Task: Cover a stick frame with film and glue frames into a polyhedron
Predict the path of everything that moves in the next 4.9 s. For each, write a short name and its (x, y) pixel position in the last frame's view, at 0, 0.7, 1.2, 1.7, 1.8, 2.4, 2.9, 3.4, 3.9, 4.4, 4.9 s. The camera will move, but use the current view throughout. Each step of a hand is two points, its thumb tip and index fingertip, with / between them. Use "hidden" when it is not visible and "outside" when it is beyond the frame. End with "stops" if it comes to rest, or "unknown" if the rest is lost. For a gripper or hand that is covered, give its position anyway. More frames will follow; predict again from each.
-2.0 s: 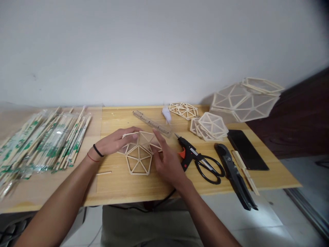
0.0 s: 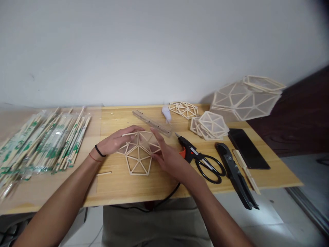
joined stick frames (bare pentagon and film-covered panel): (134, 153) (135, 154) (135, 154) (135, 154) (135, 154) (135, 154) (135, 153) (135, 153) (135, 154) (133, 149) (142, 148)
left hand: (137, 136)/(147, 131) (138, 138)/(148, 131) (138, 138)/(148, 131) (138, 138)/(148, 132) (138, 139)/(148, 132) (138, 138)/(147, 132) (137, 139)/(146, 129) (135, 139)/(145, 131) (135, 139)/(144, 136) (130, 133)/(136, 138) (137, 133)/(143, 139)
right hand: (154, 154)/(150, 128) (158, 152)/(152, 130) (155, 159)/(155, 128) (155, 153)/(153, 128) (155, 153)/(154, 128) (154, 153)/(155, 129) (153, 151)/(156, 128) (154, 151)/(155, 129) (157, 149)/(164, 127) (156, 153)/(158, 139) (152, 145)/(144, 143)

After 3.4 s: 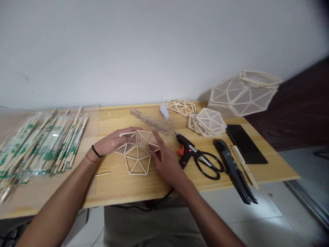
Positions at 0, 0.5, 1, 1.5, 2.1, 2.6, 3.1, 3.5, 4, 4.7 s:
joined stick frames (bare pentagon and film-covered panel): (133, 152) (133, 153) (131, 149) (139, 147) (140, 148) (132, 151) (133, 154) stops
film-covered hexagonal stick panel: (211, 120) (211, 120) (211, 120) (211, 120) (211, 120) (211, 120) (211, 120) (211, 120) (212, 119) (233, 99)
left hand: (133, 138)/(143, 130) (133, 139)/(142, 135) (127, 133)/(134, 137) (134, 133)/(140, 138) (135, 134)/(141, 137) (128, 135)/(133, 137) (131, 140)/(140, 132) (132, 141)/(141, 131) (133, 141)/(141, 132) (129, 144)/(141, 133)
right hand: (152, 150)/(152, 127) (155, 147)/(161, 126) (154, 151)/(155, 138) (150, 144)/(142, 142) (149, 144)/(140, 145) (160, 143)/(154, 144) (155, 144)/(153, 138) (160, 135)/(160, 126) (196, 122)/(209, 107) (222, 107)/(216, 100)

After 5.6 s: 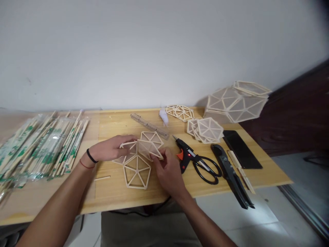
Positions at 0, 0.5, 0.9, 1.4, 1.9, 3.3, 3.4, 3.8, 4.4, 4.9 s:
black hot glue gun: (186, 152) (186, 152) (186, 152) (186, 152) (186, 152) (187, 152) (185, 150) (187, 147) (190, 170) (172, 172)
left hand: (131, 150)/(141, 143) (131, 151)/(143, 144) (132, 152)/(145, 143) (132, 151)/(144, 145) (133, 152)/(144, 145) (134, 151)/(143, 146) (134, 151)/(143, 146) (133, 151)/(142, 145) (132, 150)/(141, 144) (131, 150)/(135, 153)
right hand: (153, 154)/(155, 156) (153, 160)/(148, 157) (153, 163)/(146, 153) (154, 165)/(148, 152) (154, 171)/(151, 148) (181, 158)/(189, 172) (179, 156)/(187, 168) (183, 156)/(188, 162) (179, 172)/(176, 176) (162, 174)/(163, 182)

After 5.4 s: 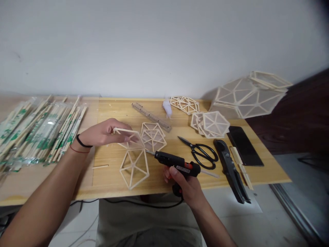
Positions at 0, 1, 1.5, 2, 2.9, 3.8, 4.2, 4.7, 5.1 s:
joined stick frames (bare pentagon and film-covered panel): (132, 154) (131, 152) (131, 152) (130, 150) (129, 147) (133, 162) (133, 162) (133, 161) (131, 158)
black hot glue gun: (177, 165) (177, 166) (179, 171) (180, 174) (180, 176) hidden hidden (178, 160) (183, 151)
left hand: (132, 140)/(135, 143) (132, 139)/(135, 142) (131, 139)/(134, 142) (130, 138)/(134, 140) (129, 136)/(133, 138) (135, 146)/(140, 148) (135, 147)/(139, 148) (136, 146)/(140, 147) (133, 142)/(136, 143)
right hand: (168, 166)/(167, 178) (168, 168)/(170, 181) (170, 174)/(172, 184) (171, 178)/(174, 188) (170, 181)/(173, 191) unknown

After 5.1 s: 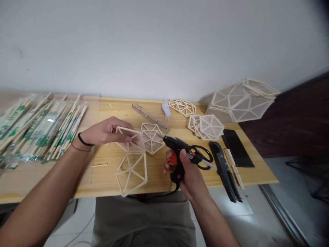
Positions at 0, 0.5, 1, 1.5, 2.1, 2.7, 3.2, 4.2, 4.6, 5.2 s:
film-covered hexagonal stick panel: (153, 141) (153, 141) (151, 141) (151, 138) (152, 145) (151, 147) stops
black hot glue gun: (181, 151) (185, 141) (182, 138) stops
left hand: (134, 141)/(137, 143) (132, 138)/(133, 139) (132, 138)/(132, 139) (131, 139)/(131, 140) (132, 139)/(134, 139) (133, 139)/(133, 142) (134, 140)/(134, 142) (135, 141)/(134, 142) (134, 141)/(134, 141) (131, 143)/(144, 139)
right hand: (181, 148)/(171, 153) (186, 142)/(187, 159) (155, 144)/(165, 141) (151, 147)/(158, 136) (156, 151)/(156, 160) (155, 156)/(153, 162) (153, 157)/(151, 162) (152, 158)/(150, 164) (151, 159)/(150, 165) (145, 164)/(144, 158)

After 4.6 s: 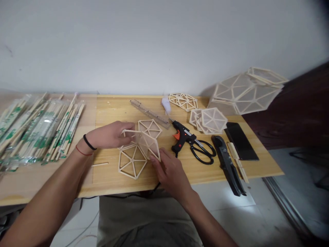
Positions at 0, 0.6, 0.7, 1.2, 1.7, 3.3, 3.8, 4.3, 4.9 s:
joined stick frames (bare pentagon and film-covered panel): (130, 152) (130, 151) (130, 151) (131, 125) (133, 118) (135, 119) (130, 122) (126, 123) (129, 126)
film-covered hexagonal stick panel: (148, 145) (149, 146) (150, 144) (147, 112) (148, 100) (152, 102) (148, 102) (143, 106) (147, 109)
left hand: (133, 139)/(134, 138) (131, 141)/(143, 136) (131, 141)/(143, 136) (129, 116)/(137, 108) (127, 123)/(132, 95) (136, 124)/(141, 110) (132, 123)/(134, 124) (128, 114)/(129, 130) (131, 115)/(129, 132)
right hand: (152, 156)/(151, 162) (146, 162)/(145, 155) (147, 159)/(146, 156) (147, 126)/(149, 125) (150, 111)/(152, 115) (154, 111)/(154, 118) (150, 111)/(151, 116) (143, 118)/(145, 118) (145, 118)/(148, 123)

